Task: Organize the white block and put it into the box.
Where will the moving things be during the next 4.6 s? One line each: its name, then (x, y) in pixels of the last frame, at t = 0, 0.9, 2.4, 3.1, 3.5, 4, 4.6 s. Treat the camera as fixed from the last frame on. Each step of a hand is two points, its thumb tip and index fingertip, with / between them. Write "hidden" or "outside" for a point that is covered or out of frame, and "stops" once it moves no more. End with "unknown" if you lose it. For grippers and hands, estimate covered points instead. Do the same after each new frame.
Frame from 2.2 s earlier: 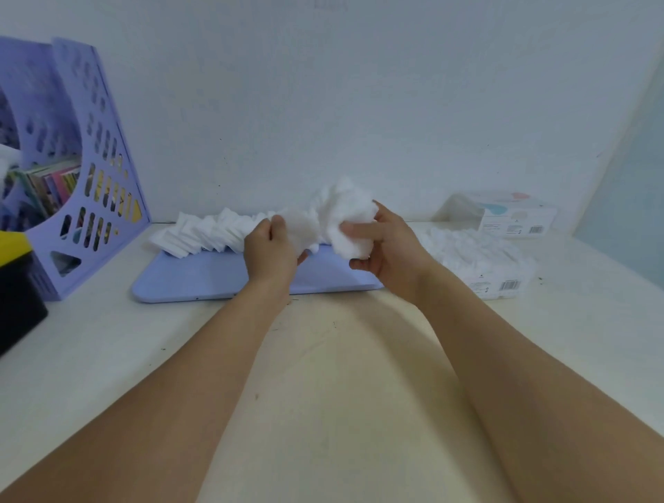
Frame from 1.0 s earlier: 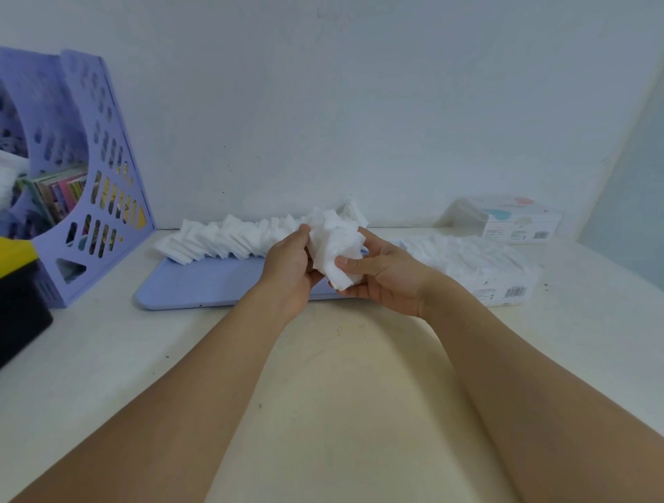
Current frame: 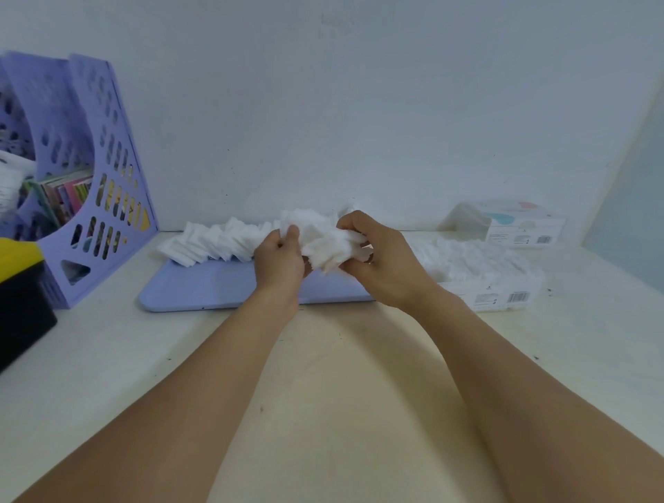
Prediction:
bunch of white cotton pads: (324, 243) (347, 237) (340, 252) (347, 261) (339, 255) (341, 253) (343, 235)
left hand: (291, 227)/(306, 236) (325, 224)/(348, 231) (332, 234)/(346, 236) (325, 245)/(345, 241) (333, 232)/(340, 233) (343, 239)/(346, 230) (330, 234)/(334, 228)
right hand: (341, 259)/(340, 243) (344, 248)/(339, 230) (346, 256)/(342, 239) (350, 264)/(342, 243) (346, 258)/(358, 227) (345, 253)/(346, 224) (356, 225)/(353, 233)

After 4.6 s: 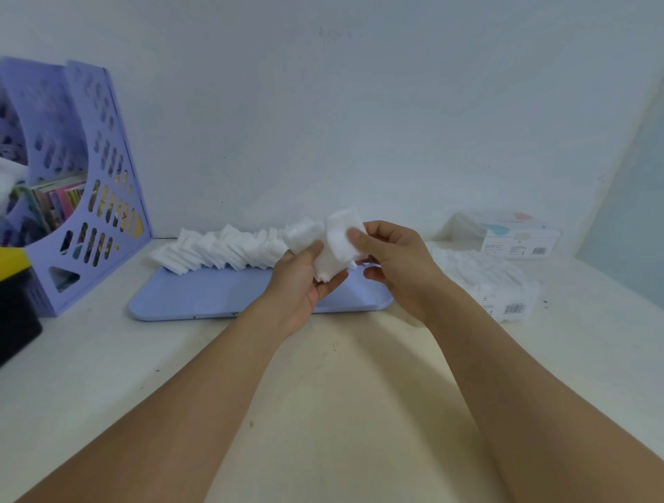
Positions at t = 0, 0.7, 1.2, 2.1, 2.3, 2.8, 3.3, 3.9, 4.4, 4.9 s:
bunch of white cotton pads: (338, 244) (342, 266) (340, 262) (340, 249) (339, 249) (338, 259) (334, 248) (327, 251) (321, 254) (323, 254)
left hand: (325, 243)/(330, 237) (347, 255)/(349, 243) (321, 250)/(333, 246) (346, 276)/(347, 234) (351, 282)/(348, 236) (327, 233)/(337, 235) (320, 225)/(341, 232) (316, 231)/(343, 232) (305, 229)/(342, 238) (303, 223)/(332, 237)
right hand: (352, 234)/(349, 242) (347, 266)/(343, 240) (353, 269)/(356, 259) (345, 277)/(340, 232) (344, 278)/(341, 234) (336, 276)/(331, 242) (327, 286)/(344, 215) (313, 251)/(334, 216) (301, 252)/(342, 199) (309, 272)/(321, 234)

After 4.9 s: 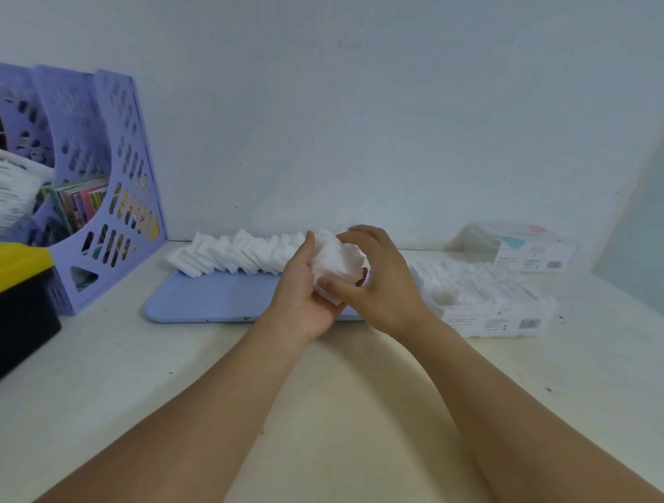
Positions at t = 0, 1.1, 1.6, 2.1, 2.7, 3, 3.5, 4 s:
bunch of white cotton pads: (336, 262) (333, 273) (346, 263) (349, 263) (447, 254) (459, 265) (441, 275) (456, 288)
left hand: (317, 231)/(345, 245) (322, 232)/(353, 246) (323, 218)/(357, 244) (330, 230)/(344, 242) (420, 286)/(401, 251) (450, 323)/(428, 301) (439, 315)/(437, 309) (436, 314)/(437, 310)
right hand: (323, 280)/(334, 242) (336, 281)/(332, 256) (333, 276)/(347, 249) (336, 261)/(343, 254) (438, 233)/(428, 240) (441, 244)/(442, 266) (427, 269)/(436, 295) (446, 281)/(461, 298)

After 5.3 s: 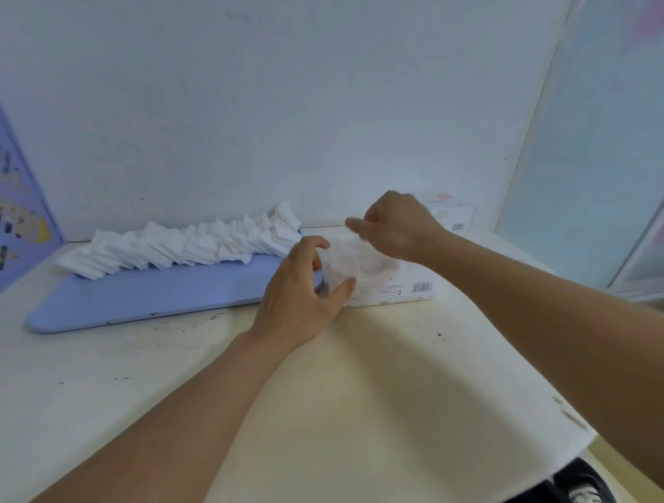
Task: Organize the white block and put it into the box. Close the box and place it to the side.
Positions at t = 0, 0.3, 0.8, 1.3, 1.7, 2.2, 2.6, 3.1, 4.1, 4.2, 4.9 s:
clear plastic box filled with cotton pads: (380, 276) (380, 276) (380, 276) (380, 276) (380, 276) (381, 270) (381, 269) (383, 267) (370, 253) (365, 251) (345, 221)
left hand: (353, 279)/(331, 246) (377, 292)/(349, 230) (369, 247)/(360, 230) (369, 249)/(357, 228) (387, 247)/(360, 230) (329, 243)/(318, 227) (310, 203)/(329, 221) (357, 244)/(353, 235) (355, 257)/(354, 227) (351, 255)/(352, 224) (324, 276)/(316, 268)
right hand: (346, 221)/(368, 240) (341, 257)/(335, 243) (382, 246)/(391, 229) (363, 224)/(378, 227) (372, 205)/(374, 244) (425, 251)/(411, 253) (428, 258)/(417, 232) (407, 246)/(401, 233) (388, 259)/(382, 234) (381, 266)/(372, 241) (344, 236)/(349, 204)

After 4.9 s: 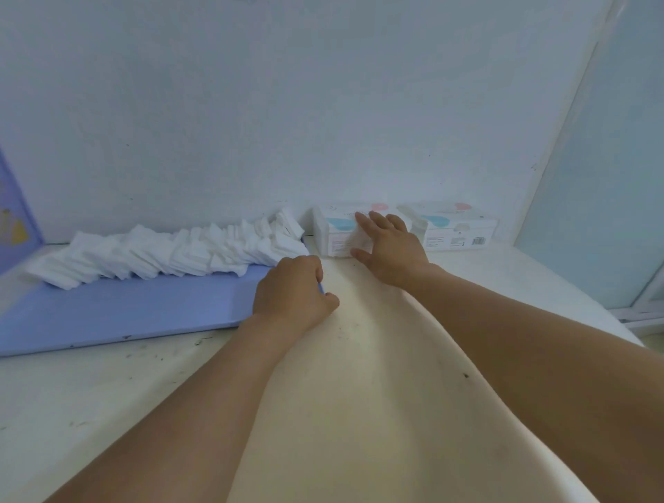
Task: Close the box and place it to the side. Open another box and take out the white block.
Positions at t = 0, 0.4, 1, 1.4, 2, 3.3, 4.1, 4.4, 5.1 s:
empty clear plastic box: (451, 226) (451, 224) (460, 288) (415, 306) (432, 306) (434, 297) stops
small stack of white cotton pads: hidden hidden hidden hidden hidden (291, 282) (222, 268) (205, 253) (250, 259)
left hand: (329, 295)/(320, 285) (331, 299)/(328, 302) (335, 312)/(332, 322) (373, 338)/(343, 292) (374, 323)/(366, 310) (260, 304)/(277, 273) (205, 263)/(207, 261) (210, 261)/(209, 255) (228, 253)/(261, 251)
right hand: (353, 248)/(360, 212) (406, 247)/(429, 216) (436, 307)/(434, 270) (418, 326)/(405, 263) (460, 180)/(492, 167) (312, 287)/(315, 288) (279, 289)/(290, 285) (309, 274)/(309, 283) (265, 267)/(258, 272)

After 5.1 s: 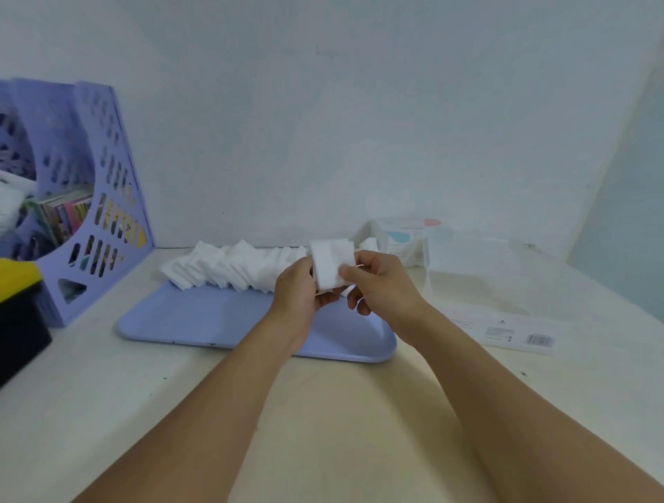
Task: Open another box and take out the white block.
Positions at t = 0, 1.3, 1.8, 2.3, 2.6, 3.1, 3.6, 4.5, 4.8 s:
small stack of white cotton pads: (332, 263) (342, 283) (310, 264) (280, 268) (280, 264) (274, 259) (358, 255) (352, 265) (360, 272)
left hand: (315, 258)/(341, 257) (343, 289)/(345, 276) (315, 254)/(307, 251) (278, 267)/(277, 262) (279, 266)/(277, 265) (275, 262)/(270, 261) (351, 271)/(346, 253) (350, 260)/(351, 253) (365, 273)/(358, 255)
right hand: (345, 270)/(338, 274) (335, 306)/(344, 231) (333, 303)/(336, 244) (339, 296)/(344, 271) (324, 287)/(340, 283) (357, 261)/(374, 276) (367, 257)/(374, 262) (354, 277)/(360, 276) (356, 254)/(356, 255)

